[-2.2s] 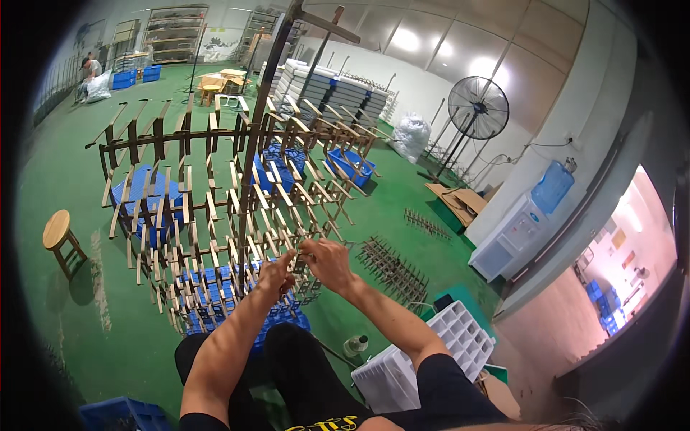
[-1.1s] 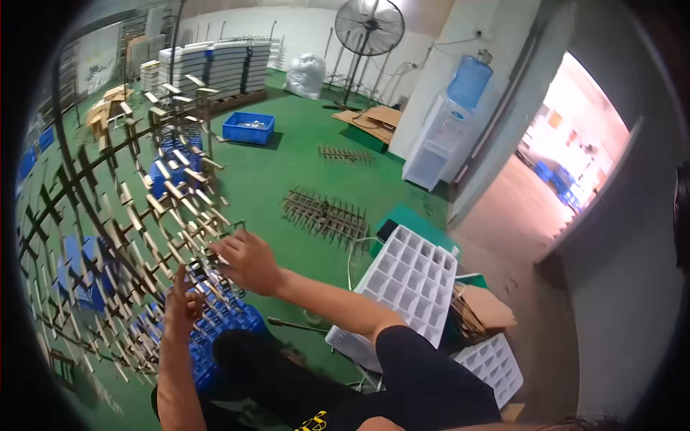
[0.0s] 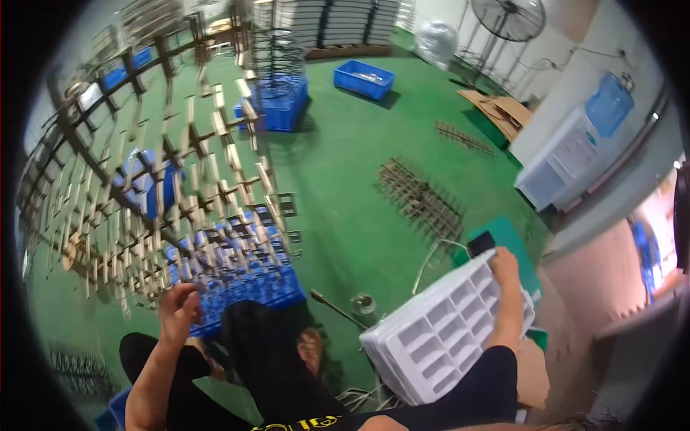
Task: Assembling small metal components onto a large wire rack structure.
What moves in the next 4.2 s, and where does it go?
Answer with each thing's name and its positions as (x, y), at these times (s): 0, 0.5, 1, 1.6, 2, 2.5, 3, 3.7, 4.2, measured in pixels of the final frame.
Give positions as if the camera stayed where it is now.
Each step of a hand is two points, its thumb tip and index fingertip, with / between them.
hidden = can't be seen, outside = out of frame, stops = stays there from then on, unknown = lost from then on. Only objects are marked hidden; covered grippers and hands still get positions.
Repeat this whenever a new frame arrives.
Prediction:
small slotted metal plate: (493, 254) (370, 257) (234, 281) (248, 248) (237, 240) (232, 241) (227, 235) (222, 229) (220, 231)
left hand: (194, 293)/(198, 290) (252, 305)/(254, 296) (230, 281)/(233, 293) (217, 234)/(225, 256) (216, 223)/(224, 252) (210, 223)/(219, 253) (211, 225)/(208, 252) stops
right hand: (496, 266)/(496, 264) (383, 271)/(384, 263) (242, 293)/(234, 279) (259, 253)/(257, 246) (250, 243)/(248, 239) (245, 244)/(244, 238) (240, 237)/(239, 233) (231, 227)/(232, 222) (227, 228)/(228, 224)

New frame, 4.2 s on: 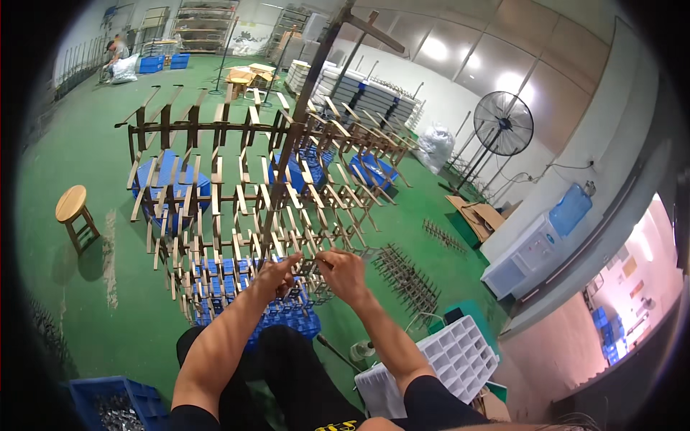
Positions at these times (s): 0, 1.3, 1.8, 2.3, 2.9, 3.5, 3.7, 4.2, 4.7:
small slotted metal plate: hidden hidden hidden hidden hidden (456, 337) (457, 336) (425, 312) (307, 297)
left hand: (300, 254)/(289, 272) (239, 288)/(239, 288) (227, 286)/(228, 286) (213, 294)/(215, 298) (235, 294)/(236, 292) (263, 306)/(265, 301) (257, 305)/(260, 302) (302, 312)/(299, 301) (298, 310)/(293, 298)
right hand: (320, 259)/(320, 257) (481, 349)/(480, 349) (476, 345)/(476, 346) (476, 344)/(476, 345) (482, 342)/(483, 342) (458, 344)/(456, 343) (456, 344)/(455, 344) (428, 315)/(431, 313) (317, 295)/(320, 290)

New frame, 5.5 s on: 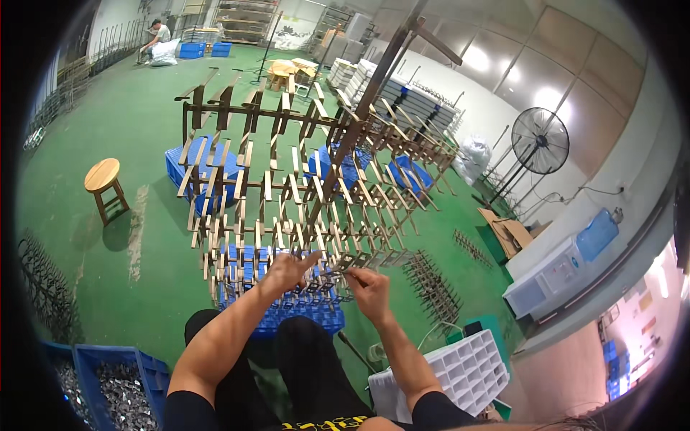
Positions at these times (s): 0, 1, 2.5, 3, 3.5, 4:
small slotted metal plate: (335, 273) (317, 269) (312, 261) stops
left hand: (316, 261)/(305, 278) (303, 243)/(289, 275) stops
right hand: (348, 276)/(349, 271) (332, 273)/(331, 268) (329, 259)/(329, 252) (328, 257)/(327, 252) stops

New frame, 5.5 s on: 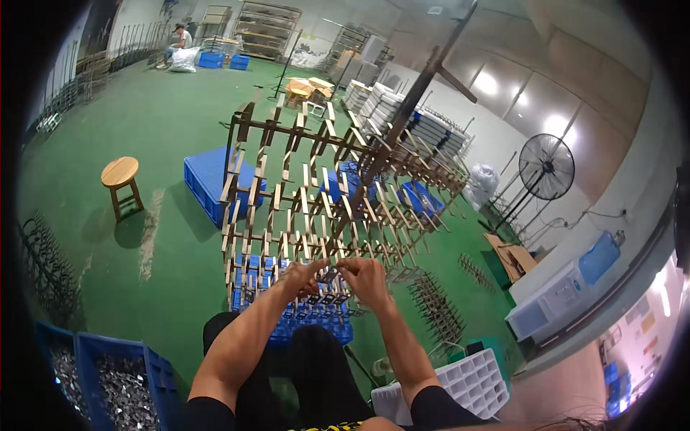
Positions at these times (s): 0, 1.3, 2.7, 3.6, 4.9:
small slotted metal plate: hidden hidden hidden (497, 390) (327, 334)
left hand: (324, 260)/(318, 280) (330, 262)/(320, 283) (321, 259)/(314, 280) (260, 292)/(261, 292) (317, 339)/(323, 324)
right hand: (342, 269)/(342, 263) (346, 268)/(345, 262) (352, 278)/(355, 272) (495, 394)/(495, 395) (339, 333)/(330, 338)

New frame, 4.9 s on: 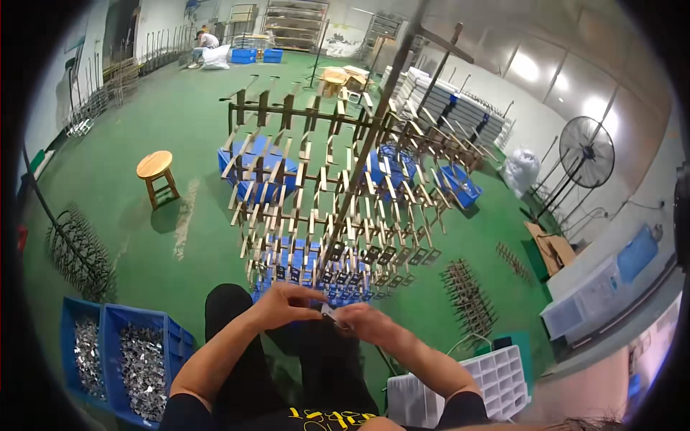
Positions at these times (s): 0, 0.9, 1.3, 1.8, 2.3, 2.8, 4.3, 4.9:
small slotted metal plate: (329, 312) (318, 266) (312, 258) (292, 254) (289, 253) (289, 250) (281, 247) hidden
left hand: (315, 316)/(323, 301) (293, 256)/(296, 259) (291, 233)/(287, 257) (280, 228)/(273, 256) (279, 230)/(278, 256) (281, 231)/(281, 253) (278, 230)/(273, 249) (255, 231)/(263, 243)
right hand: (344, 313)/(335, 317) (336, 274)/(338, 269) (323, 264)/(325, 261) (306, 256)/(306, 253) (299, 251)/(300, 250) (297, 246)/(298, 243) (288, 239)/(291, 236) (284, 252)/(290, 251)

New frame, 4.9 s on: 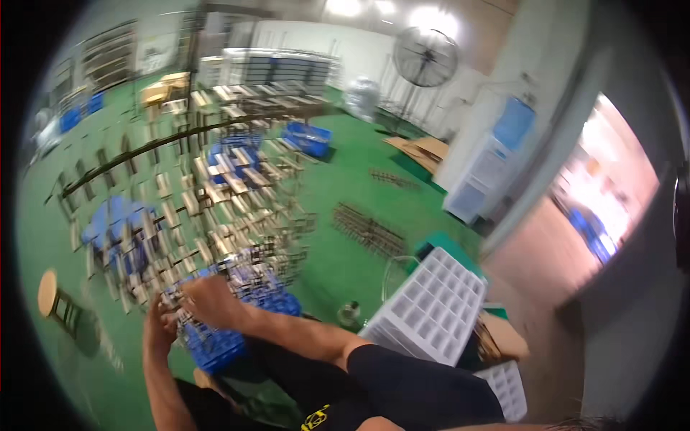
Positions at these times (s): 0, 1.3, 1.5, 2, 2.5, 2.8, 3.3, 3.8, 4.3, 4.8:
small slotted metal plate: hidden (477, 295) (475, 275) (292, 292) (230, 350) (213, 334) (179, 310) (175, 310) (174, 309) (172, 305)
left hand: (153, 297)/(167, 303) (162, 344)/(168, 349) (216, 348)/(211, 335) (291, 326)/(282, 321) (219, 364)/(222, 366) (194, 340)/(198, 344) (150, 289)/(171, 315) (153, 288)/(172, 313) (154, 289)/(170, 317) (156, 291)/(171, 311)
right hand: (187, 302)/(191, 297) (482, 295)/(485, 298) (479, 277)/(478, 276) (293, 293)/(297, 292) (242, 327)/(227, 322) (229, 321)/(218, 317) (188, 303)/(191, 301) (185, 301)/(193, 301) (182, 303)/(188, 300) (177, 297)/(182, 296)

